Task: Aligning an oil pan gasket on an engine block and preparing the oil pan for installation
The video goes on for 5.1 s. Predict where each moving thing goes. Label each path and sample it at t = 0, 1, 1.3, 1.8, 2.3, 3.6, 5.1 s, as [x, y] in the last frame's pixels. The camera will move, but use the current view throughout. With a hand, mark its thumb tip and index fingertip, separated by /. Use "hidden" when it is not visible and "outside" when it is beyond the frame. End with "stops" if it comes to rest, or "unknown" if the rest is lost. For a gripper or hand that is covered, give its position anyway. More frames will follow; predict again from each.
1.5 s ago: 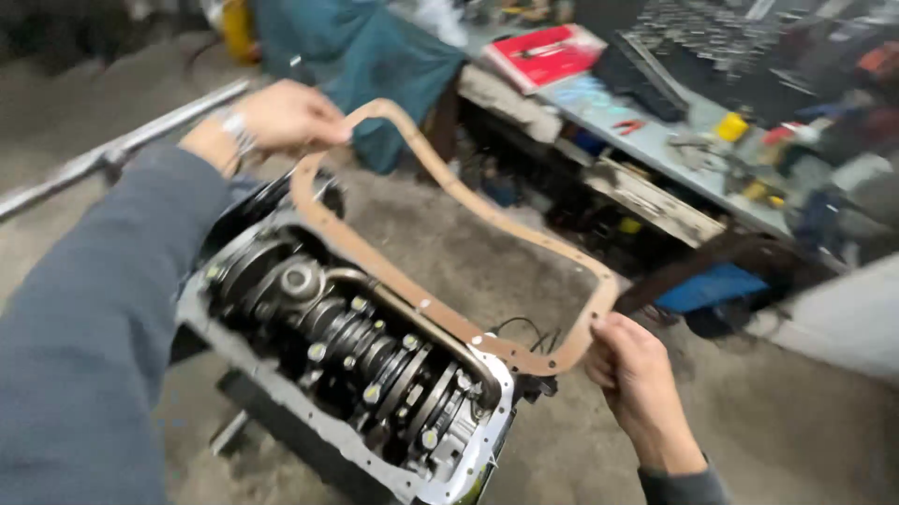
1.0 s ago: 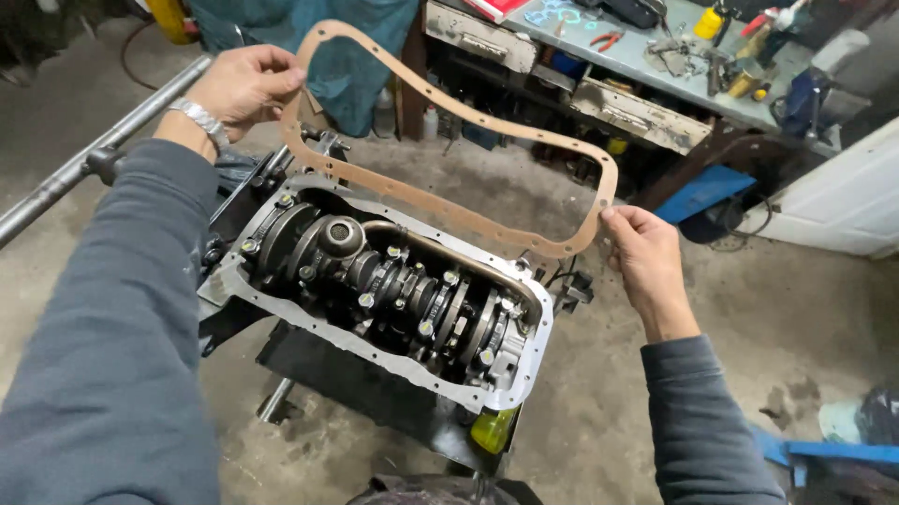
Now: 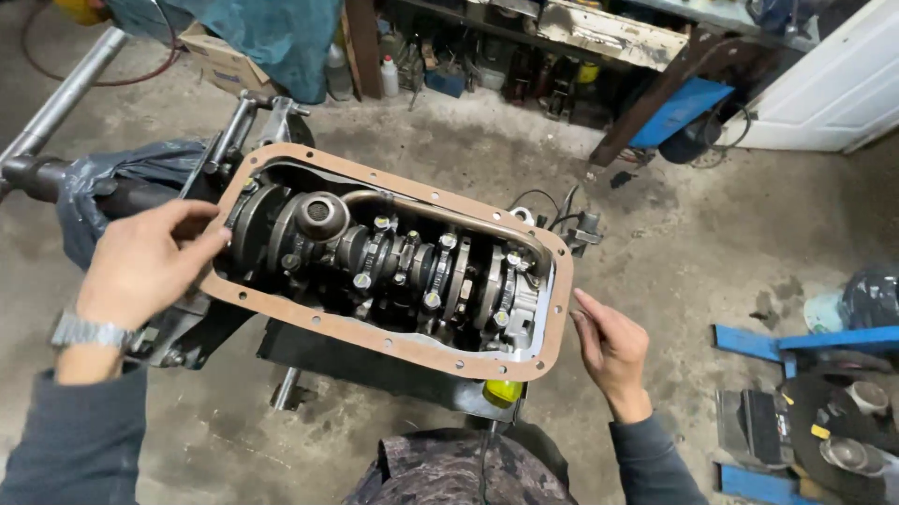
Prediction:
handful of small metal spacers: hidden [559, 392] [575, 398] [563, 403] hidden hidden [599, 375]
left hand: [223, 233]/[215, 215] [576, 397]/[574, 372] [579, 397]/[580, 407] [561, 393]/[554, 385] [539, 357]/[534, 359] [542, 366]/[541, 347] [589, 351]/[587, 356]
right hand: [576, 313]/[574, 297] [559, 365]/[536, 383] [558, 376]/[535, 401] [547, 383]/[550, 400] [548, 366]/[554, 376] [549, 363]/[560, 379] [615, 331]/[560, 349]

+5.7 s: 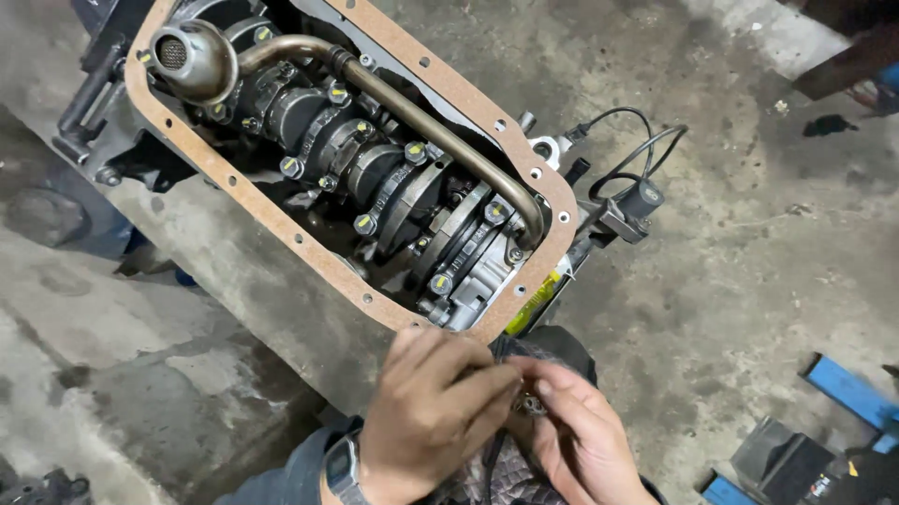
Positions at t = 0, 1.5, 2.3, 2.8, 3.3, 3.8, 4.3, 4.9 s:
handful of small metal spacers: [530, 404] hidden hidden hidden hidden hidden [541, 411] [478, 411]
small metal spacer ring: hidden [541, 290] [520, 285] [520, 287] [515, 293] [518, 288] stops
left hand: [522, 376]/[518, 365] [542, 325]/[549, 294] [520, 281]/[518, 273] [526, 282]/[520, 278] [525, 287]/[514, 286] [531, 280]/[520, 279] [538, 424]/[537, 386] [434, 407]/[438, 402]
right hand: [540, 385]/[509, 363] [537, 299]/[525, 311] [519, 292]/[541, 324] [546, 289]/[530, 319] [538, 292]/[557, 328] [544, 288]/[531, 317] [555, 360]/[494, 369] [472, 379]/[445, 390]

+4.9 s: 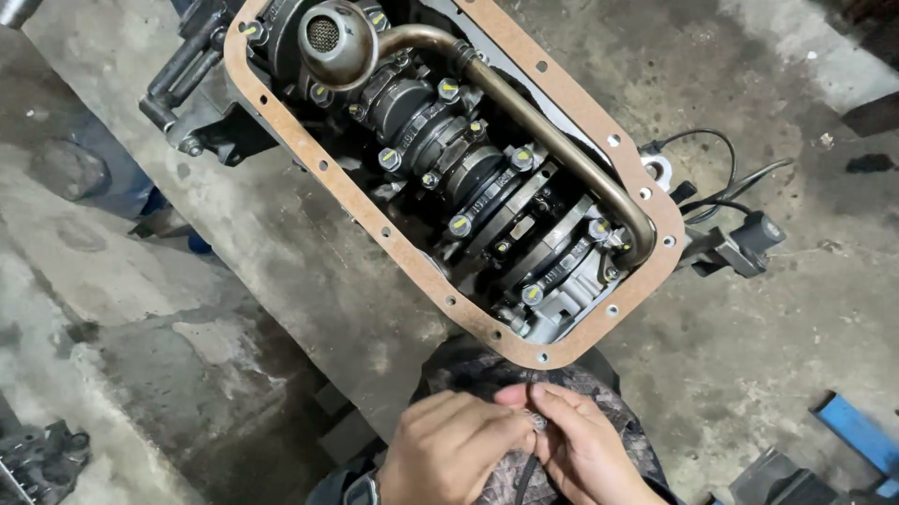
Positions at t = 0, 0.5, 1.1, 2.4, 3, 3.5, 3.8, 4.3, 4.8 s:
tan cork oil pan gasket: [452, 157] [452, 157] [452, 157] [452, 157] [452, 157] [452, 157] [519, 148] [468, 139] [460, 139]
handful of small metal spacers: [537, 422] hidden hidden hidden hidden hidden hidden hidden [434, 419]
left hand: [525, 420]/[527, 415] [493, 334]/[493, 333] [482, 338]/[492, 329] [509, 327]/[500, 321] [505, 323]/[503, 316] [224, 127]/[210, 90] [216, 11]/outside [238, 40]/[236, 8] [373, 375]/[376, 373]
right hand: [533, 389]/[501, 396] [517, 393]/[506, 421] [506, 367]/[517, 341] [528, 379]/[515, 342] [533, 380]/[517, 342] [531, 359]/[516, 336] [589, 364]/[581, 322] [502, 346]/[500, 334] [474, 385]/[442, 388]

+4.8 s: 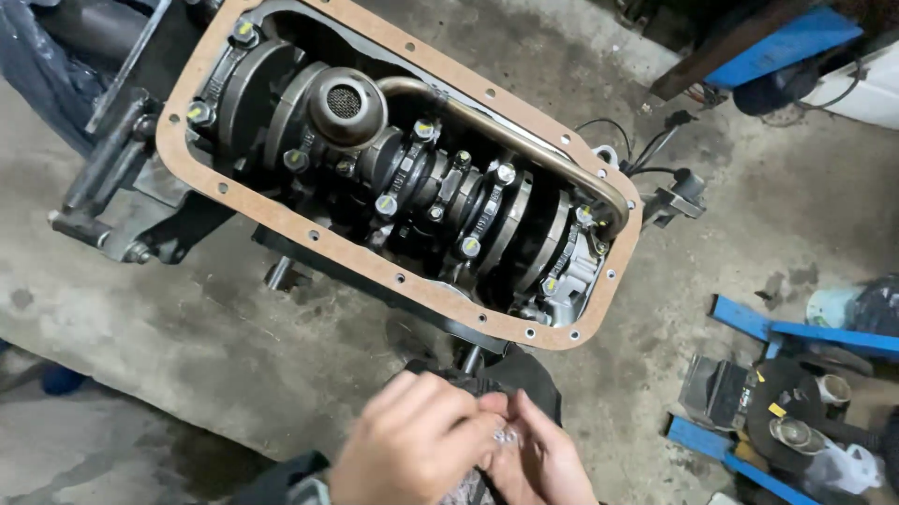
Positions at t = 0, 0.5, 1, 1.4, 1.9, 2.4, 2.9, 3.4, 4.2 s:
handful of small metal spacers: [504, 436] [515, 416] [534, 419] [535, 420] hidden hidden hidden hidden [502, 411]
left hand: [484, 410]/[477, 409] [515, 413]/[509, 425] [557, 415]/[536, 419] [538, 418]/[533, 406] [481, 315]/[476, 326] [481, 317]/[477, 328] [485, 322]/[467, 311] [482, 314]/[470, 303] [518, 401]/[503, 413]
right hand: [525, 389]/[500, 404] [521, 383]/[473, 379] [538, 401]/[499, 399] [533, 402]/[499, 403] [539, 411]/[513, 420] [553, 364]/[523, 328] [542, 363]/[520, 329] [541, 370]/[516, 325] [485, 363]/[440, 368]

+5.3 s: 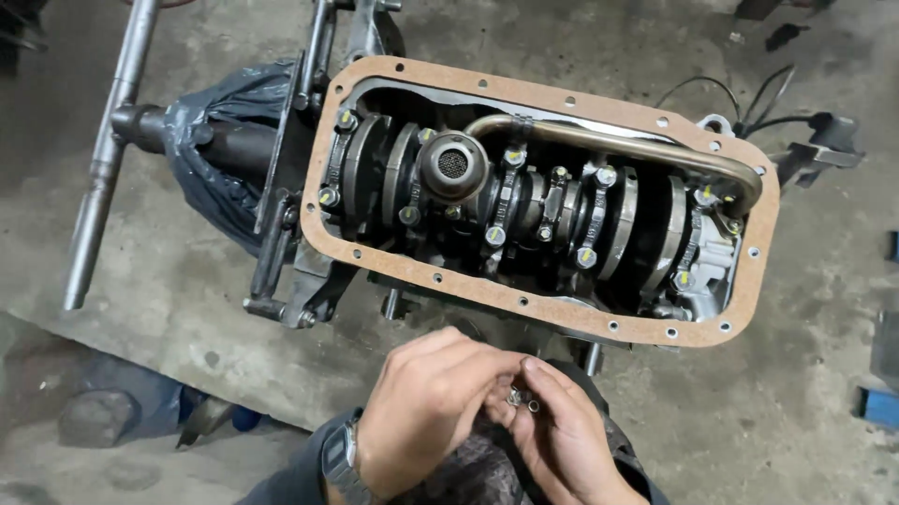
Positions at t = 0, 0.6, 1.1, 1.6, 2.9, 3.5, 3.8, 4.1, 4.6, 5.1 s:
handful of small metal spacers: [521, 401] hidden hidden hidden [474, 370] hidden hidden hidden [446, 353] [411, 353]
left hand: [504, 369]/[511, 369] [512, 293]/[518, 289] [534, 288]/[530, 291] [528, 294]/[523, 299] [461, 365]/[451, 378] [418, 278]/[426, 270] [430, 272]/[438, 265] [433, 268]/[435, 272] [429, 304]/[427, 303] [367, 334]/[373, 340]
right hand: [524, 363]/[501, 365] [552, 307]/[501, 329] [550, 309]/[505, 319] [550, 313]/[505, 316] [522, 322]/[437, 313] [468, 304]/[434, 317] [467, 291]/[431, 298] [466, 290]/[429, 299] [467, 311]/[419, 310] [418, 314]/[376, 313]

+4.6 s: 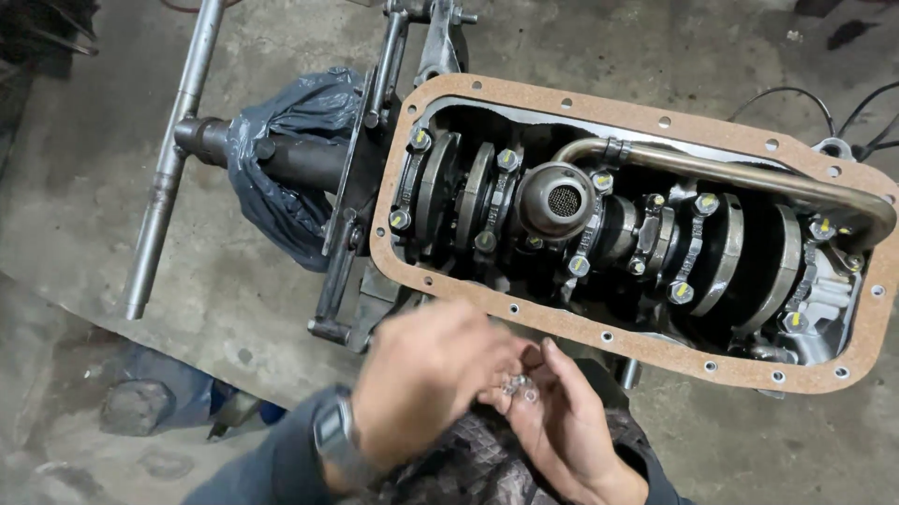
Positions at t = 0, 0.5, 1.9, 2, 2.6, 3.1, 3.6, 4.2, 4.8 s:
handful of small metal spacers: [521, 387] [480, 382] hidden hidden hidden hidden hidden [455, 366] hidden
left hand: [517, 343]/[512, 340] [445, 368]/[449, 373] [423, 268]/[427, 264] [426, 271]/[430, 265] [429, 275]/[425, 276] [402, 289]/[404, 282] [405, 301]/[416, 277] [413, 340]/[416, 353] [357, 227]/[368, 221]
right hand: [544, 343]/[490, 339] [488, 343]/[441, 337] [462, 300]/[434, 308] [461, 301]/[434, 308] [461, 301]/[437, 306] [457, 314]/[431, 312] [469, 298]/[449, 312] [470, 322]/[421, 318] [457, 282]/[425, 311]

